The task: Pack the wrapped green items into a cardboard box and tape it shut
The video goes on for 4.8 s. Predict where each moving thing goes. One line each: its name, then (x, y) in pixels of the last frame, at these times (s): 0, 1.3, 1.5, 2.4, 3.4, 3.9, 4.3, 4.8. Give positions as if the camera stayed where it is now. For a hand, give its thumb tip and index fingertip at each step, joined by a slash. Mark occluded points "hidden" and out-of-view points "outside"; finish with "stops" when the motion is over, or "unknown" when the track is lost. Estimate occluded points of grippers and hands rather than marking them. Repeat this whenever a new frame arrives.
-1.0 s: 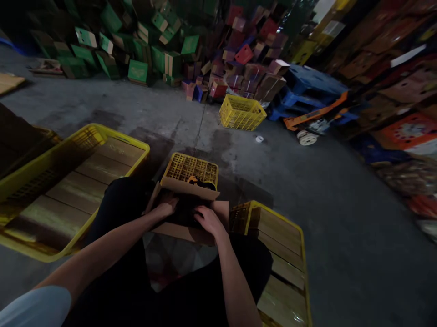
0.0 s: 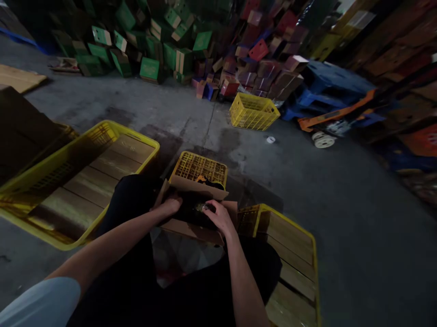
green spotted item in clear wrapper: (203, 208) (204, 200) stops
left hand: (187, 205)/(186, 201) (195, 192)/(199, 189) (196, 197)/(196, 193) (195, 188)/(201, 193) (198, 199)/(201, 192) (199, 202)/(202, 194) (198, 205)/(203, 191) (196, 191)/(199, 194)
right hand: (204, 209)/(204, 204) (209, 205)/(209, 198) (212, 203)/(212, 199) (215, 203)/(214, 200) (214, 202)/(213, 194) (210, 206)/(211, 201) (215, 206)/(214, 205) (217, 205)/(216, 205)

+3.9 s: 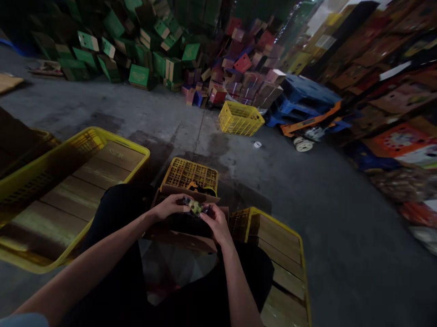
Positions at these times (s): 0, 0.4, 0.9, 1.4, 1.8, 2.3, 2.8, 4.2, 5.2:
green spotted item in clear wrapper: (196, 208) (196, 208) (198, 207) (199, 207) (199, 208) (195, 210) (195, 210) (184, 209) (199, 204)
left hand: (191, 209)/(194, 201) (190, 212)/(194, 197) (188, 198)/(191, 201) (189, 201)/(192, 202) (189, 200)/(191, 204) (191, 211)/(194, 204) (188, 216)/(195, 196) (183, 195)/(191, 206) (188, 200)/(192, 199)
right hand: (202, 212)/(203, 207) (207, 212)/(205, 211) (209, 211)/(208, 211) (206, 213)/(205, 209) (201, 214)/(201, 205) (208, 213)/(206, 200) (201, 210)/(200, 203) (201, 208)/(197, 203) (210, 205)/(209, 203)

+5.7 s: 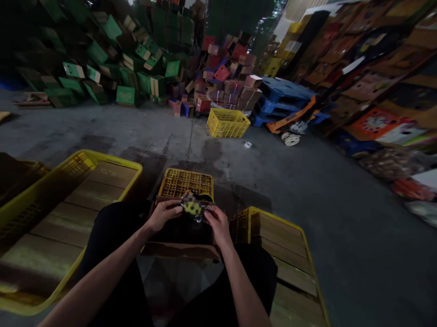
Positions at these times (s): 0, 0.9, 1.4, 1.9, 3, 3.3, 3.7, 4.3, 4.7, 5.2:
left hand: (182, 208)/(184, 203) (184, 212)/(188, 203) (182, 207)/(182, 194) (180, 207)/(179, 196) (185, 214)/(188, 205) (185, 214)/(188, 209) (184, 209)/(188, 209) (186, 219)/(187, 199) (182, 208)/(180, 204) (178, 201)/(175, 208)
right hand: (205, 211)/(205, 209) (198, 217)/(197, 207) (199, 215)/(197, 206) (201, 215)/(198, 204) (202, 212)/(200, 217) (199, 214)/(196, 209) (200, 214)/(196, 211) (202, 211)/(199, 207) (195, 221)/(195, 204) (205, 210)/(200, 208)

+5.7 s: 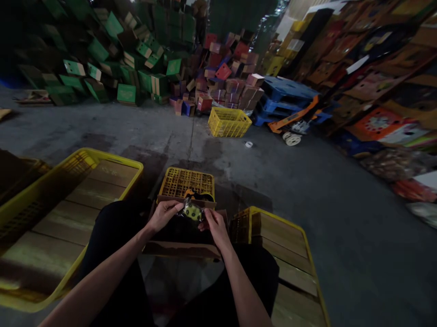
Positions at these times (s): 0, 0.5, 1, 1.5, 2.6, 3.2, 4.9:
left hand: (183, 205)/(185, 210) (178, 200)/(180, 202) (185, 209)/(190, 210) (184, 208)/(187, 205) (189, 215)/(190, 208) (185, 208)/(189, 206) unknown
right hand: (205, 209)/(200, 210) (202, 213)/(200, 216) (200, 218)/(197, 221) (202, 218)/(198, 218) (192, 221)/(191, 210) (193, 222)/(190, 213) (200, 214)/(199, 213)

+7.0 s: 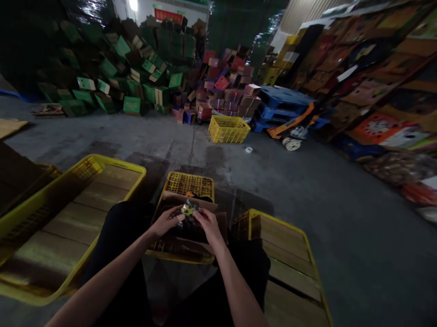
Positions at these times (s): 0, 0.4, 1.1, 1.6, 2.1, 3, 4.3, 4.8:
green spotted item in clear wrapper: (188, 211) (192, 212) (195, 209) (193, 211) (197, 208) (194, 214) (196, 212) (193, 208)
right hand: (195, 211)/(194, 212) (201, 210)/(198, 212) (203, 209)/(201, 205) (202, 211)/(200, 208) (208, 208)/(207, 208) (204, 211)/(205, 209) (206, 209)/(205, 207) (203, 211)/(201, 207)

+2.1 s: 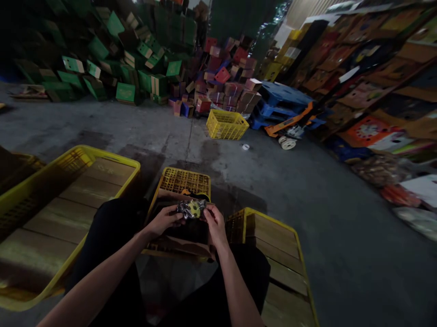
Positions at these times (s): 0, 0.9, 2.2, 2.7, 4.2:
green spotted item in clear wrapper: (193, 209) (190, 214) (193, 213) (190, 209) (185, 215)
left hand: (184, 215)/(186, 210) (184, 218)/(184, 199) (187, 219)/(188, 214) (185, 216)/(186, 206) (186, 222)/(189, 212)
right hand: (205, 209)/(204, 208) (200, 212)/(201, 209) (203, 210)/(202, 207) (199, 212)/(198, 207) (197, 214)/(197, 203)

